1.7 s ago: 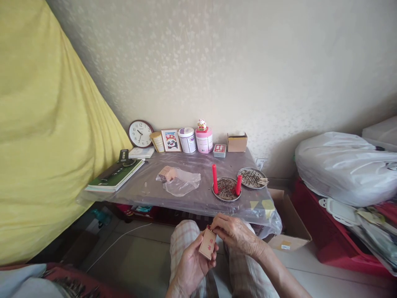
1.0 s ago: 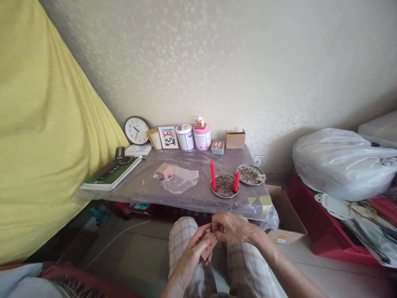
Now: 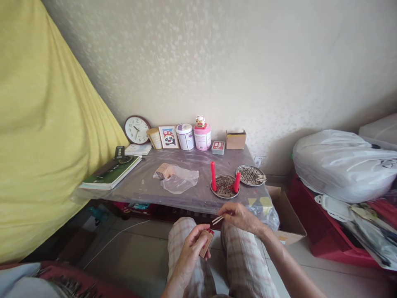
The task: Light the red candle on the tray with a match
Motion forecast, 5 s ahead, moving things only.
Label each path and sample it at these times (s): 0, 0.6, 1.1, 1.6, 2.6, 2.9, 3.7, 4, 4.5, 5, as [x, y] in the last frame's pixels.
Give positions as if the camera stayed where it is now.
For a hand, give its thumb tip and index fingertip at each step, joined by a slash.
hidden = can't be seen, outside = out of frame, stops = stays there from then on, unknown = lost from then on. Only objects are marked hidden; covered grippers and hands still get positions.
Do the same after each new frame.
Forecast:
small brown matchbox: [207, 243] [206, 236] [206, 236] [207, 238] [206, 235] [206, 234] [207, 233] [204, 228] [204, 225] [204, 223]
wooden matchstick: [218, 219] [211, 224] [209, 223] [216, 213] [209, 222] [207, 222] [205, 218] [213, 219] [204, 240] [209, 234]
left hand: [209, 233]/[210, 228] [212, 224]/[212, 230] [212, 224]/[214, 231] [211, 222]/[212, 231] [203, 218]/[207, 226] [202, 218]/[206, 226] [206, 218]/[209, 223] [201, 215]/[203, 211] [200, 212]/[202, 210] [201, 212]/[202, 213]
right hand: [224, 217]/[218, 218] [214, 225]/[212, 227] [214, 226]/[212, 228] [217, 215]/[219, 220] [216, 222]/[213, 226] [213, 221]/[208, 224] [213, 219]/[206, 220] [216, 222]/[214, 225] [210, 238]/[205, 241] [212, 233]/[211, 237]

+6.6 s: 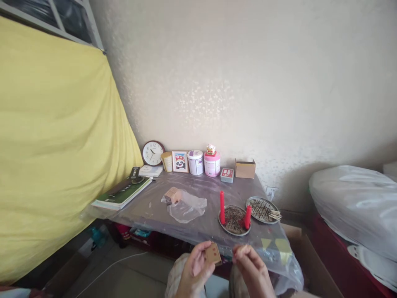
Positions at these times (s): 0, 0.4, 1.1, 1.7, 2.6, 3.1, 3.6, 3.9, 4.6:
small brown matchbox: [213, 254] [212, 255] [213, 251] [215, 247] [213, 242] [214, 241] [212, 242] [209, 239] [206, 241]
wooden matchstick: [239, 248] [241, 235] [227, 247] [226, 245] [234, 230] [231, 236] [232, 230] [231, 229] [231, 226]
left hand: [210, 264]/[209, 245] [211, 264]/[209, 244] [213, 259]/[212, 243] [210, 251]/[214, 241] [209, 243]/[213, 239] [210, 243]/[214, 240] [209, 242]/[212, 238] [205, 243]/[208, 238] [201, 244]/[205, 240]
right hand: [236, 252]/[239, 261] [240, 237]/[241, 230] [232, 251]/[229, 249] [233, 252]/[227, 249] [238, 234]/[237, 234] [238, 245]/[234, 246] [239, 233]/[237, 232] stops

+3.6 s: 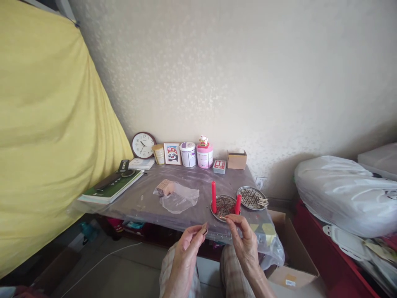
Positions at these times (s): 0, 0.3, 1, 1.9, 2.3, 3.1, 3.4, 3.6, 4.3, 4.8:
wooden matchstick: [224, 218] [223, 217] [223, 215] [223, 215] [223, 215] [223, 215] [223, 215] [225, 216] [265, 206] [262, 203]
left hand: [201, 230]/[204, 227] [197, 231]/[200, 226] [193, 233]/[197, 228] [193, 234]/[197, 230] [193, 234]/[197, 230] [195, 234]/[198, 231] [193, 235]/[198, 231] [194, 235]/[198, 232] [195, 237]/[198, 234] [195, 239]/[199, 235]
right hand: [230, 220]/[229, 220] [228, 220]/[226, 221] [229, 218]/[228, 220] [229, 217]/[228, 220] [229, 217]/[228, 220] [228, 217]/[227, 219] [228, 217]/[227, 219] [229, 218]/[228, 218] [267, 206]/[266, 210] [265, 204]/[262, 208]

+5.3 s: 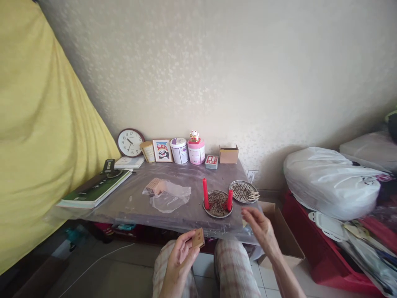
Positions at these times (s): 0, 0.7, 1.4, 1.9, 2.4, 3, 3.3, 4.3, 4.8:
small brown matchbox: [197, 239] [201, 243] [199, 244] [196, 249] [199, 259] [199, 263] [200, 263] [198, 261] [197, 247]
left hand: [197, 244]/[195, 233] [189, 238]/[194, 231] [192, 238]/[200, 230] [192, 241]/[197, 239] [195, 246]/[203, 248] [197, 247]/[204, 253] [197, 248]/[203, 252] [192, 248]/[202, 243] [191, 240]/[195, 231]
right hand: [244, 210]/[242, 212] [207, 253]/[202, 236] [202, 254]/[200, 229] [208, 242]/[203, 234] [206, 239]/[201, 245] [206, 244]/[207, 253] [207, 244]/[207, 252] [216, 234]/[209, 238] [214, 239]/[216, 241]

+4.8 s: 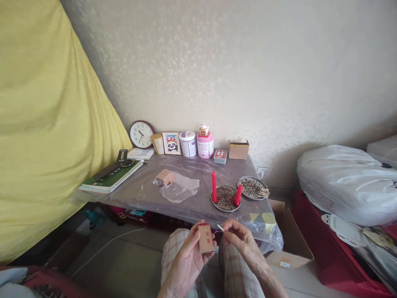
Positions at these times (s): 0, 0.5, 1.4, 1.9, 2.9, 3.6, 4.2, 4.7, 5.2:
small brown matchbox: [205, 238] [203, 230] [204, 233] [207, 230] [209, 230] [210, 229] [208, 225] [209, 222] [206, 220]
wooden matchstick: [220, 228] [209, 240] [212, 239] [218, 232] [231, 217] [220, 225] [218, 226] [219, 221] [227, 208]
right hand: [223, 232]/[225, 234] [214, 244]/[212, 247] [214, 239]/[215, 243] [215, 237]/[217, 241] [232, 218]/[231, 216] [223, 230]/[220, 224] [222, 231]/[216, 226] [225, 228]/[219, 226] [231, 210]/[228, 209]

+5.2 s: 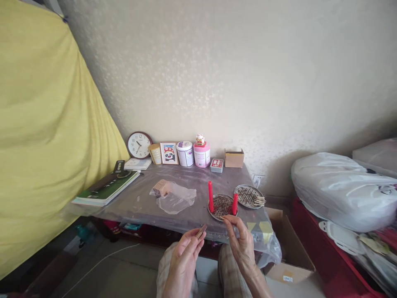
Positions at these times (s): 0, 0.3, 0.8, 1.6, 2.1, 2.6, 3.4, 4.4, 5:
small brown matchbox: [202, 232] [202, 232] [202, 233] [195, 233] [195, 246] [197, 250] [199, 241] stops
wooden matchstick: [223, 219] [222, 220] [218, 232] [220, 216] [225, 214] [225, 217] [223, 217] [244, 200] [244, 194]
left hand: [196, 237]/[200, 231] [195, 236]/[200, 231] [197, 237]/[200, 231] [188, 237]/[193, 231] [185, 250]/[192, 243] [187, 252]/[193, 246] [189, 244]/[195, 237] stops
right hand: [227, 221]/[224, 220] [226, 224]/[224, 224] [221, 237]/[216, 234] [225, 219]/[223, 221] [233, 215]/[230, 218] [233, 217]/[231, 220] [230, 216]/[228, 220] [249, 198]/[246, 202] [248, 193]/[245, 197]

